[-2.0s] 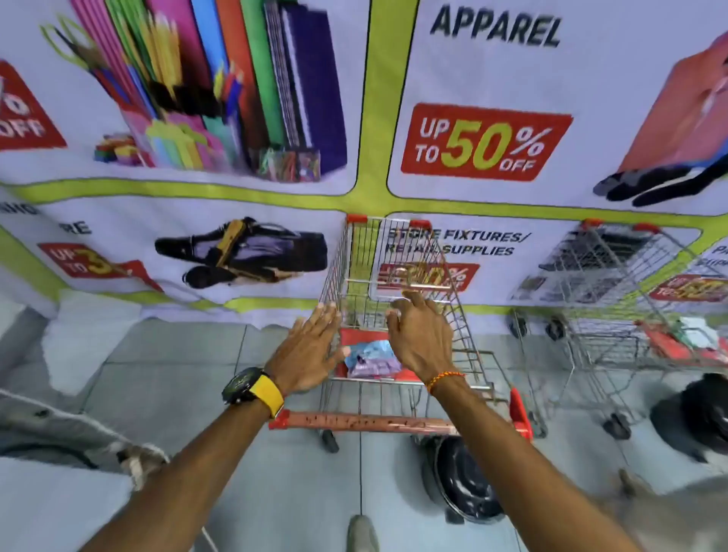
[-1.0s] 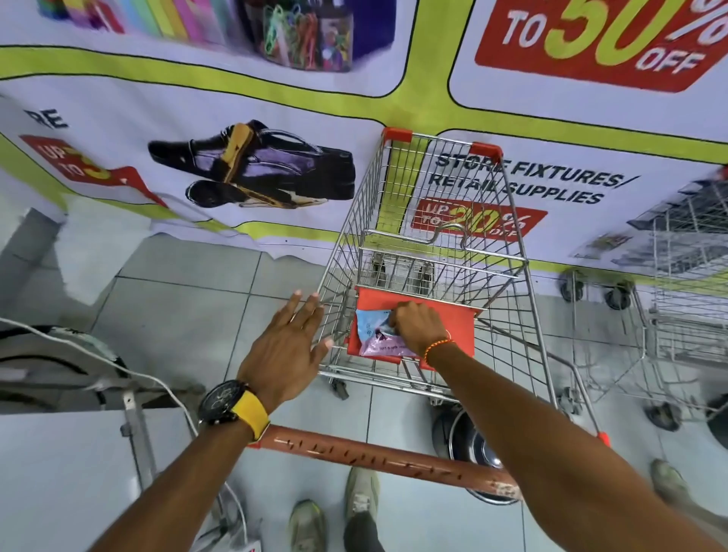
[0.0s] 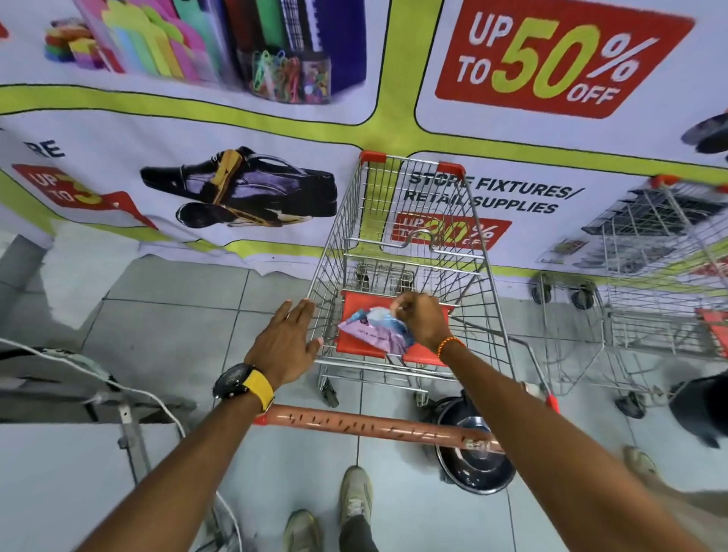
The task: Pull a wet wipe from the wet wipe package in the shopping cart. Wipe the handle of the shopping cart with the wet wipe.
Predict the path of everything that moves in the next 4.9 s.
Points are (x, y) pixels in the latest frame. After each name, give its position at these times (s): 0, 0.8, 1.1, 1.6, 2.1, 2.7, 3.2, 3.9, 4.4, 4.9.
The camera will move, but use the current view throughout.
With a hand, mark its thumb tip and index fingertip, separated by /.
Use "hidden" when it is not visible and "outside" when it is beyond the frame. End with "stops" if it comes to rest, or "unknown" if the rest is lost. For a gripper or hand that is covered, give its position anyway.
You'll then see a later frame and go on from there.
blue and purple wet wipe package: (377, 330) (379, 329) (385, 334) (383, 331) (379, 323) (386, 329) (384, 331) (382, 341) (391, 353) (389, 348)
white wet wipe: hidden (378, 318) (386, 321) (388, 322) (387, 308) (391, 305) (390, 301) (392, 299) (388, 316) (370, 340)
left hand: (320, 336)/(311, 299) (325, 349)/(316, 308) (326, 349)/(317, 306) (325, 347)/(315, 303) (324, 346)/(315, 302) (322, 345)/(312, 303) (321, 344)/(312, 303) (358, 331)/(353, 292) (361, 317)/(370, 307) (359, 345)/(367, 331)
right hand: (404, 315)/(393, 317) (400, 318)/(393, 312) (404, 317)/(398, 316) (401, 318)/(390, 319) (399, 308)/(388, 305) (406, 298)/(399, 294) (410, 293)/(403, 292) (407, 290)/(403, 284) (408, 304)/(393, 296) (398, 338)/(398, 334)

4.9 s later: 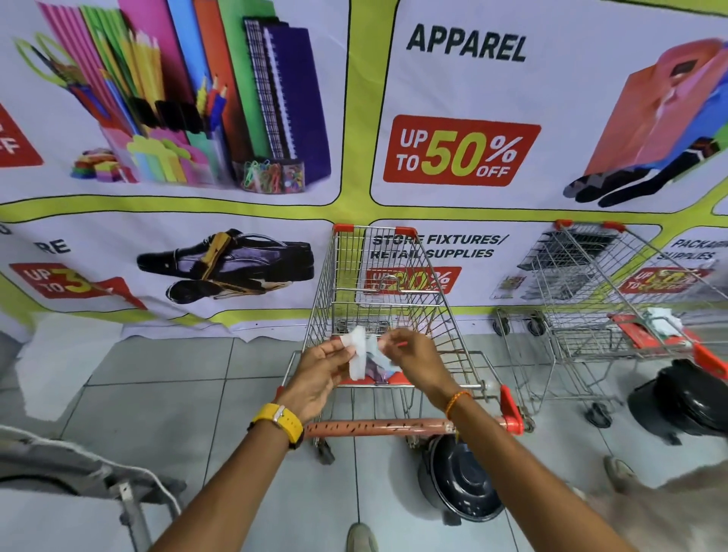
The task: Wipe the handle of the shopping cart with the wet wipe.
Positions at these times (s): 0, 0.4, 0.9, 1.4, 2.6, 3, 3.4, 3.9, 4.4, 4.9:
white wet wipe: (361, 351) (361, 380) (361, 426) (382, 426) (376, 427) (456, 425) (395, 427) (416, 428) (503, 427) (477, 430)
left hand: (354, 354)/(358, 345) (345, 372)/(351, 366) (310, 416)/(315, 419) (306, 381)/(305, 370) (296, 378)/(298, 357) (295, 383)/(296, 362) (317, 388)/(314, 373) (322, 388)/(316, 381) (322, 390)/(315, 382) (317, 392)/(313, 383)
right hand: (380, 346)/(380, 345) (381, 371)/(373, 392) (401, 420)/(414, 406) (311, 430)/(310, 415) (332, 429)/(322, 416) (404, 422)/(404, 408) (345, 427)/(345, 411) (359, 429)/(356, 414) (448, 418)/(441, 407) (428, 420)/(421, 413)

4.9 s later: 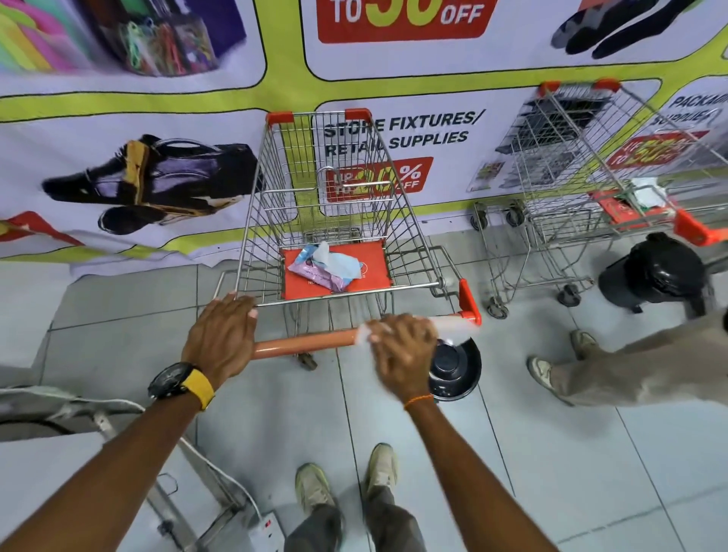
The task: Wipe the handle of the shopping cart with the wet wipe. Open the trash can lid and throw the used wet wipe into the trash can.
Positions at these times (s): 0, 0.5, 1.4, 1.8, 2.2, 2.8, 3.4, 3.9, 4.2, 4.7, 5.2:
white wet wipe: (432, 330) (353, 340) (351, 343) (460, 336) (375, 345) (533, 348) (567, 391) (585, 397) (569, 382) (542, 351) (513, 366)
left hand: (249, 313)/(249, 303) (254, 314)/(249, 303) (249, 317)/(249, 304) (253, 319)/(250, 311) (255, 333)/(251, 309) (300, 338)/(290, 297) (461, 318)/(460, 284) (508, 324)/(500, 298) (504, 323)/(493, 309) (504, 322)/(492, 307) (508, 323)/(503, 294)
right hand: (378, 327)/(372, 319) (290, 354)/(285, 336) (289, 352)/(283, 337) (402, 329)/(396, 318) (315, 350)/(310, 334) (527, 322)/(519, 322) (553, 378)/(548, 379) (569, 407)/(557, 388) (561, 383)/(556, 388) (537, 365)/(531, 357) (539, 352)/(526, 339)

